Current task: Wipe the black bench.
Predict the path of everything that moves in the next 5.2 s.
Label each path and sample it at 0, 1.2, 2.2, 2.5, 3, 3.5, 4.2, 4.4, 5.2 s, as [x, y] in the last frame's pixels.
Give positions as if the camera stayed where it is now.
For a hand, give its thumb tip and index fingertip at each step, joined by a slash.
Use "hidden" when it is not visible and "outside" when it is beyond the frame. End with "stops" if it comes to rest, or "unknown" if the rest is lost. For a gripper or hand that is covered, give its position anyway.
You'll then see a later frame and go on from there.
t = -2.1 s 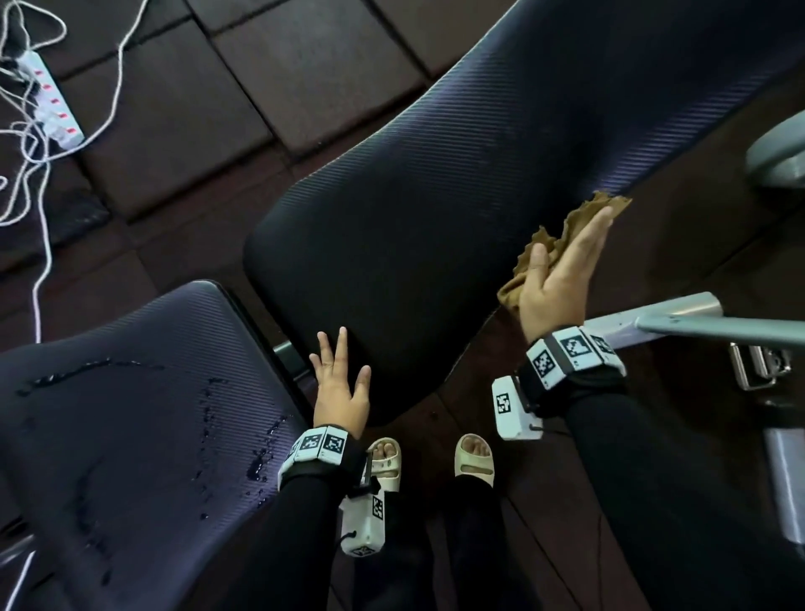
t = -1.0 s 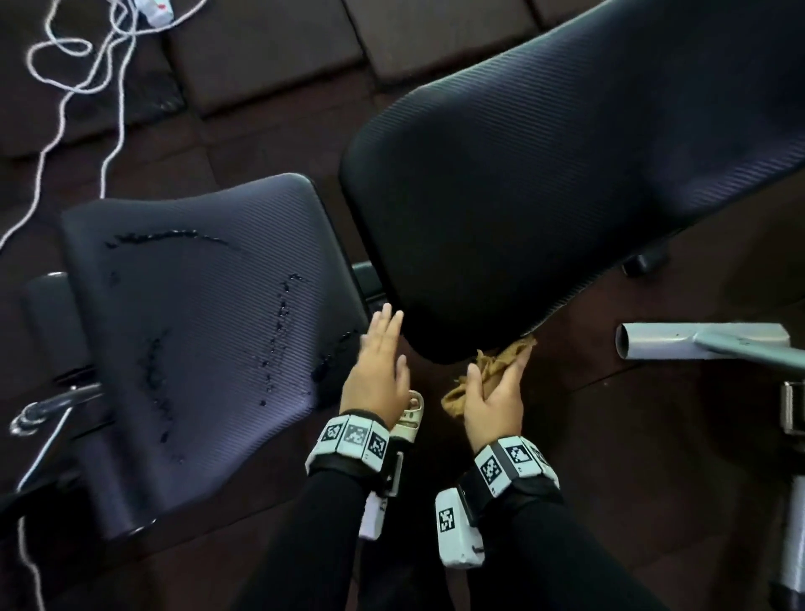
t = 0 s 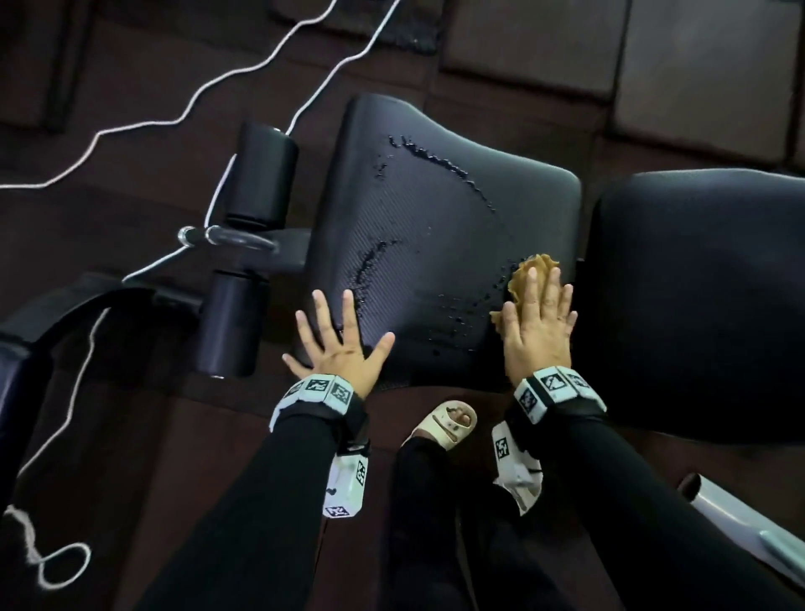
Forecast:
tan cleaning cloth: [528, 283] [474, 336] [502, 312] [465, 256] [511, 229] [484, 173] [488, 178] [507, 191] [359, 193]
left hand: [393, 334]/[343, 291] [396, 336]/[347, 291] [396, 338]/[348, 290] [394, 337]/[347, 292] [393, 334]/[346, 291] [392, 333]/[344, 293] [384, 327]/[308, 302] [375, 327]/[298, 309] [378, 328]/[296, 307]
right hand: [508, 304]/[535, 269] [478, 386]/[468, 335] [500, 346]/[492, 303] [458, 236]/[441, 199] [489, 284]/[502, 225] [488, 204]/[477, 161] [489, 199]/[476, 159] [508, 239]/[506, 189] [389, 227]/[357, 199]

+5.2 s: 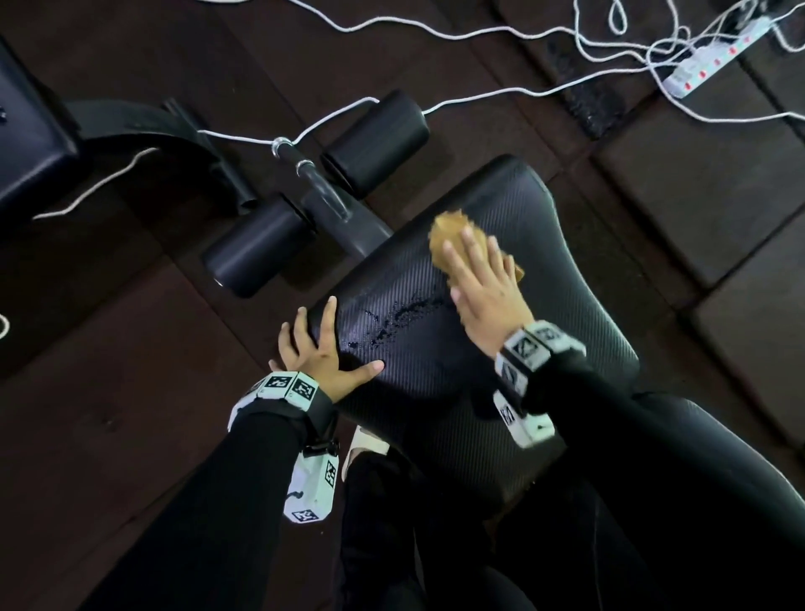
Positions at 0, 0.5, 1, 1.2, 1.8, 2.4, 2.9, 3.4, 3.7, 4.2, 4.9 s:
tan cleaning cloth: [455, 243] [525, 206] [518, 278] [521, 214] [466, 339] [349, 369] [423, 310] [413, 386] [333, 351] [298, 317] [397, 237]
left hand: [384, 365]/[330, 297] [386, 365]/[330, 297] [385, 365]/[331, 299] [385, 365]/[330, 299] [382, 365]/[331, 297] [305, 381]/[291, 335] [305, 382]/[293, 335] [308, 382]/[294, 336] [309, 392]/[271, 351] [317, 401]/[286, 366] [329, 338]/[280, 330]
right hand: [458, 290]/[449, 246] [511, 248]/[521, 202] [520, 326]/[516, 277] [512, 258]/[519, 210] [464, 391]/[460, 343] [374, 422]/[337, 379] [417, 354]/[415, 305] [421, 437]/[407, 387] [334, 393]/[321, 348] [280, 344]/[272, 326] [390, 265]/[376, 242]

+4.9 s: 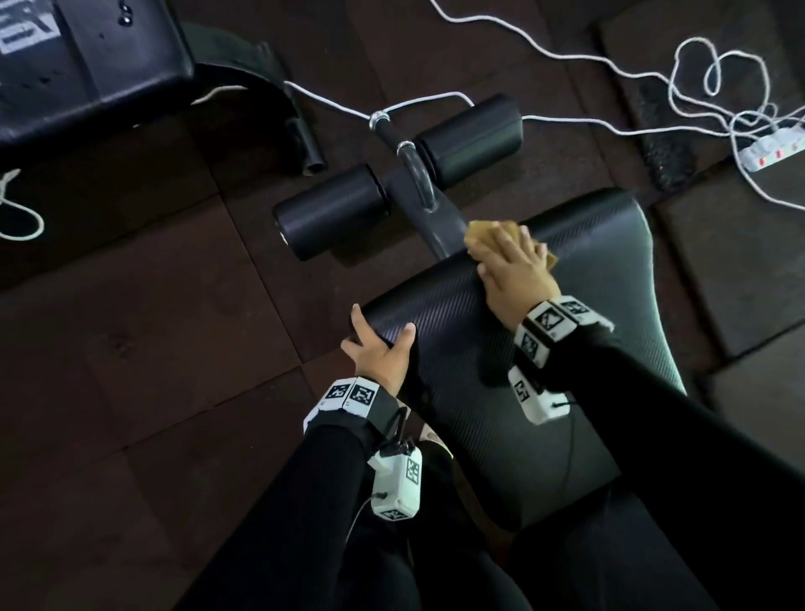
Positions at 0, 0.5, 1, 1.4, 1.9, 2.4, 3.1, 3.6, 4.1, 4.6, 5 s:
tan cleaning cloth: [498, 241] [608, 224] [640, 346] [626, 315] [655, 425] [555, 491] [515, 514] [450, 459] [405, 398] [377, 440] outside
left hand: [408, 322]/[356, 302] [406, 325]/[356, 302] [401, 327]/[355, 305] [397, 322]/[355, 307] [392, 322]/[352, 306] [388, 312]/[348, 299] [393, 309]/[353, 298] [373, 330]/[362, 306] [367, 330]/[363, 305] [378, 347]/[393, 330] [372, 532]/[435, 520]
right hand: [484, 266]/[472, 240] [609, 194]/[611, 176] [651, 313]/[649, 314] [644, 282]/[644, 271] [683, 404]/[682, 397] [588, 480]/[606, 474] [541, 508]/[564, 509] [482, 468]/[478, 495] [435, 397]/[428, 417] [365, 430]/[407, 422] outside

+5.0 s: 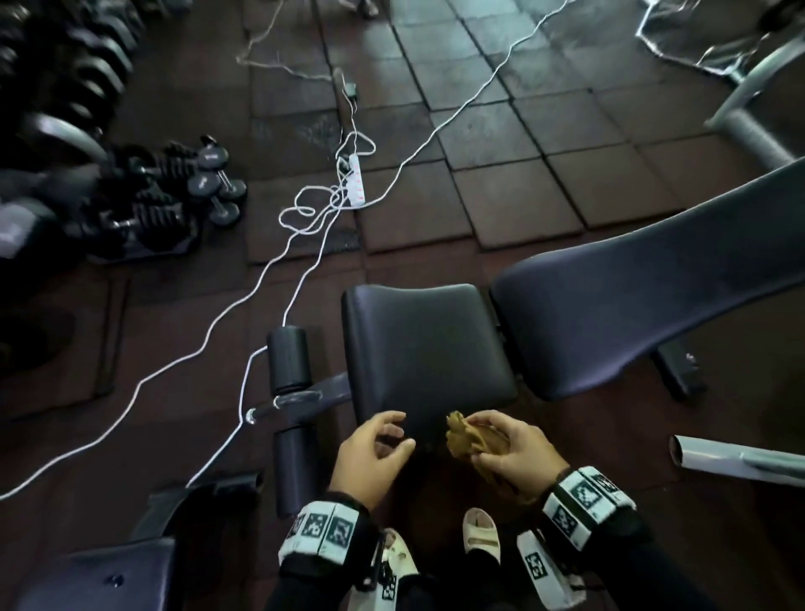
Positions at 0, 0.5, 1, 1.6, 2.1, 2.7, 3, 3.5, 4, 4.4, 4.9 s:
tan cleaning cloth: [474, 441] [513, 459] [504, 490] [474, 420] [377, 486] outside outside outside outside outside [132, 567]
left hand: [413, 443]/[409, 419] [425, 483]/[425, 451] [414, 527]/[411, 490] [401, 495]/[383, 459] outside outside outside outside outside outside outside
right hand: [474, 463]/[463, 428] [509, 489]/[495, 442] [507, 524]/[487, 479] [489, 444]/[460, 417] [402, 492]/[363, 504] outside outside outside outside outside [157, 566]/[129, 564]

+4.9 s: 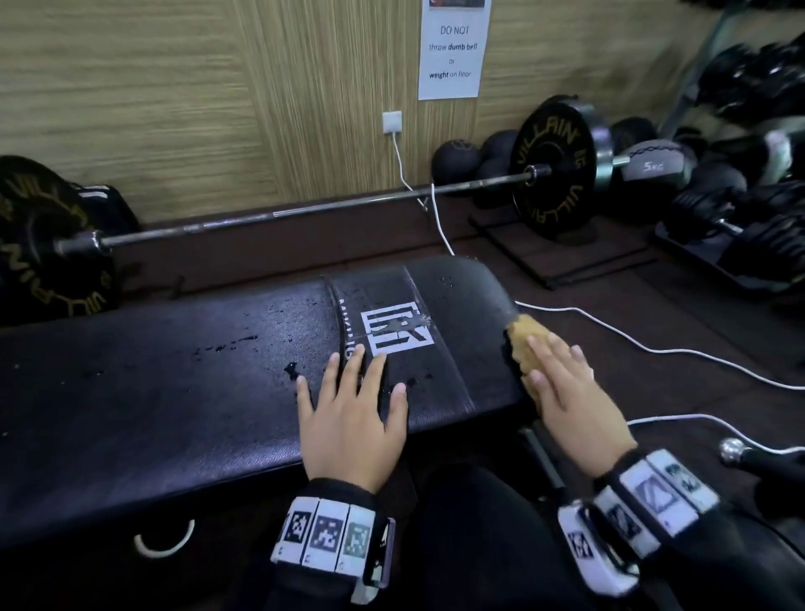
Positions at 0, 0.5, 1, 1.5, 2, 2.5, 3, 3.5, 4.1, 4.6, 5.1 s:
tan cleaning cloth: [528, 343] [490, 321] [458, 335] [544, 372] [517, 397] [537, 393] [549, 362] [521, 301] [494, 276] [400, 298] [425, 270]
left hand: [400, 386]/[382, 355] [400, 386]/[383, 353] [398, 386]/[381, 356] [396, 383]/[381, 349] [388, 388]/[382, 349] [392, 389]/[384, 354] [358, 397]/[346, 349] [359, 395]/[347, 353] stops
right hand: [535, 376]/[530, 338] [497, 339]/[486, 310] [461, 365]/[446, 337] [540, 367]/[577, 342] [460, 403]/[527, 388] [490, 395]/[552, 378] [532, 357]/[542, 318] [490, 290]/[491, 286] [473, 272]/[470, 246] [433, 321]/[396, 293] [413, 271]/[389, 249]

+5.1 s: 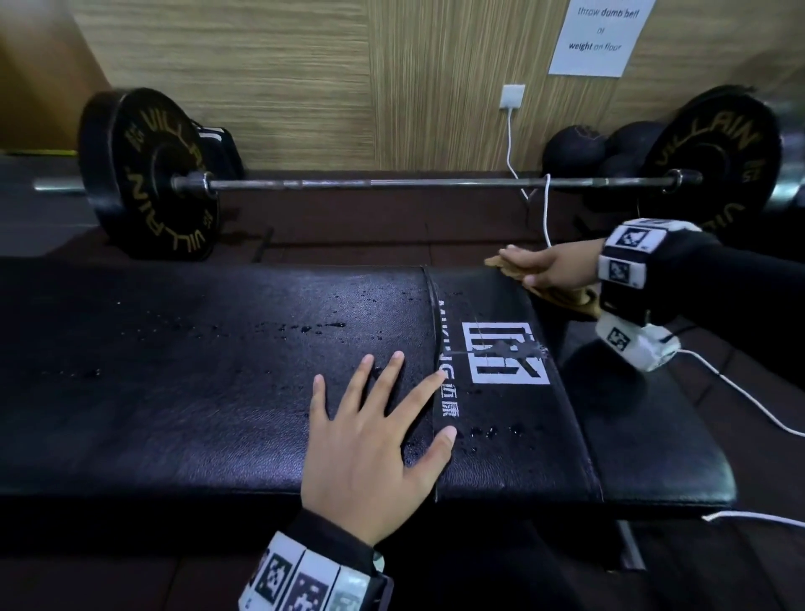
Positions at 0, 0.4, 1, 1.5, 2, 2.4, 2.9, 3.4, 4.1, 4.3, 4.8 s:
tan cleaning cloth: [543, 285] [560, 321] [531, 282] [437, 276] [393, 278] [460, 307] [400, 325] [396, 278] [495, 392] [512, 409] [344, 391]
left hand: [453, 434]/[441, 377] [452, 433]/[435, 375] [351, 417]/[331, 372] [348, 415]/[330, 370] [345, 413]/[327, 370] [343, 415]/[325, 372] [341, 415]/[323, 372] [341, 413]/[324, 370] [332, 414]/[320, 367] [307, 421]/[302, 379] [265, 417]/[281, 374]
right hand: [530, 283]/[504, 250] [584, 349]/[541, 301] [512, 267]/[490, 258] [426, 271]/[398, 252] [396, 291]/[362, 266] [489, 318]/[437, 302] [433, 335]/[376, 324] [409, 285]/[368, 268] [509, 438]/[478, 380] [510, 451]/[519, 406] [320, 427]/[324, 366]

